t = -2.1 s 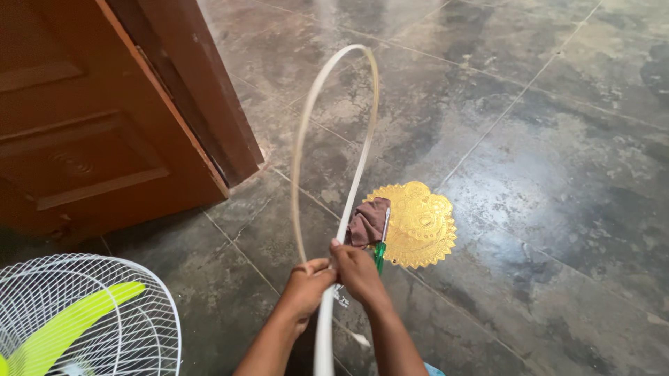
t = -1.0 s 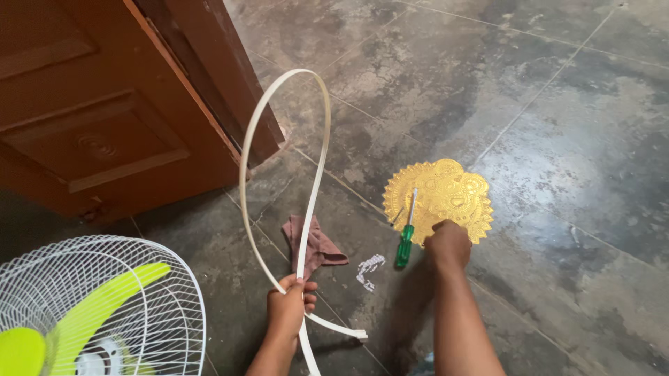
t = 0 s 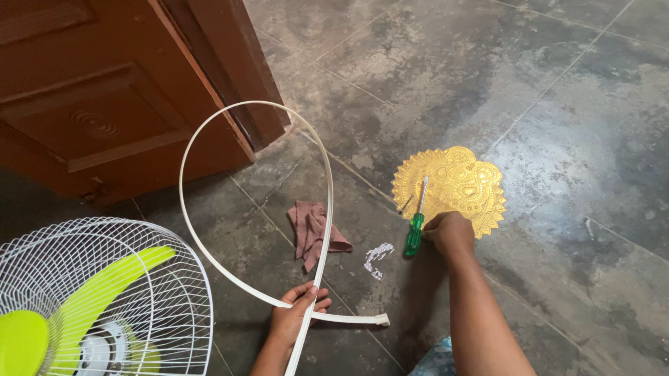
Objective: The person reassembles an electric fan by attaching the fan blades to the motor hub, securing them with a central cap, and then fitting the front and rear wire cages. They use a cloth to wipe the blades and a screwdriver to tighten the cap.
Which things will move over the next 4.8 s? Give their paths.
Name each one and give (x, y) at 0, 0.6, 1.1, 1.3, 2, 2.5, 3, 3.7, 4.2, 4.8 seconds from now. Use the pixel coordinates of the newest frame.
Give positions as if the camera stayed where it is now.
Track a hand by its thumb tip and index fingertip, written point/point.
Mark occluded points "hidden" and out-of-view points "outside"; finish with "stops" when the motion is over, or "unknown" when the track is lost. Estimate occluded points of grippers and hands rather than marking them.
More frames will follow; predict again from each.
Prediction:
white plastic fan rim ring: (256, 102) (255, 106) (251, 105) (253, 101) (46, 8) (78, 33) outside outside outside outside
long dark screw: (406, 204) (406, 204) (394, 204) hidden hidden hidden (281, 311) stops
left hand: (313, 289)/(314, 285) (310, 290)/(312, 288) (309, 288)/(310, 286) (309, 285)/(310, 283) (208, 302)/(214, 291) (207, 309)/(213, 301) (176, 342)/(193, 325) outside outside outside
right hand: (423, 236)/(428, 227) (423, 197)/(419, 201) (394, 209)/(404, 211) (376, 211)/(389, 214) (303, 279)/(316, 282) (295, 301)/(293, 298) (226, 300)/(216, 286) (146, 265)/(151, 271) (197, 232)/(197, 216) (238, 229)/(237, 222)

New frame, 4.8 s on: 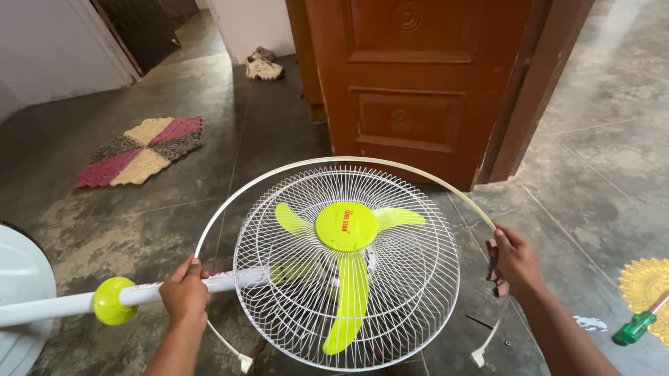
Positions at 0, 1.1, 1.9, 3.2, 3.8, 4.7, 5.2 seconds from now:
white plastic fan rim ring: (345, 159) (348, 173) (350, 174) (339, 169) stops
left hand: (196, 259)/(198, 253) (201, 291)/(202, 283) (204, 295)/(205, 287) (210, 293)/(212, 284) (219, 299)/(220, 291) (220, 293)/(219, 284) (224, 296)/(224, 286)
right hand: (498, 232)/(490, 226) (503, 257)/(494, 250) (501, 258)/(492, 250) (495, 260)/(483, 258) (487, 267)/(478, 256) stops

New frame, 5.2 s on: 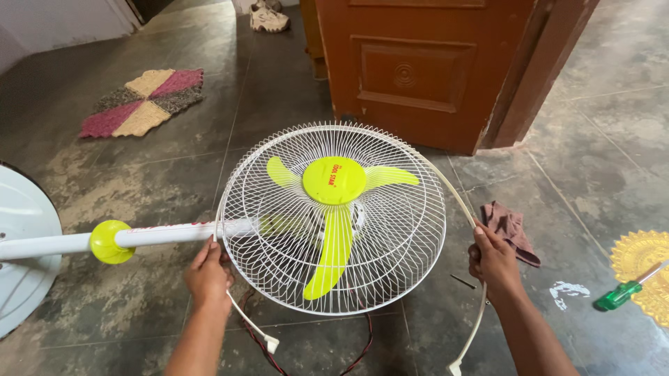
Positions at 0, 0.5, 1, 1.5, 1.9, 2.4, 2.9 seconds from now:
left hand: (217, 246)/(218, 237) (214, 248)/(216, 240) (212, 244)/(214, 236) (212, 248)/(213, 240) (208, 243)/(211, 235) (203, 246)/(204, 238) (208, 247)/(210, 239)

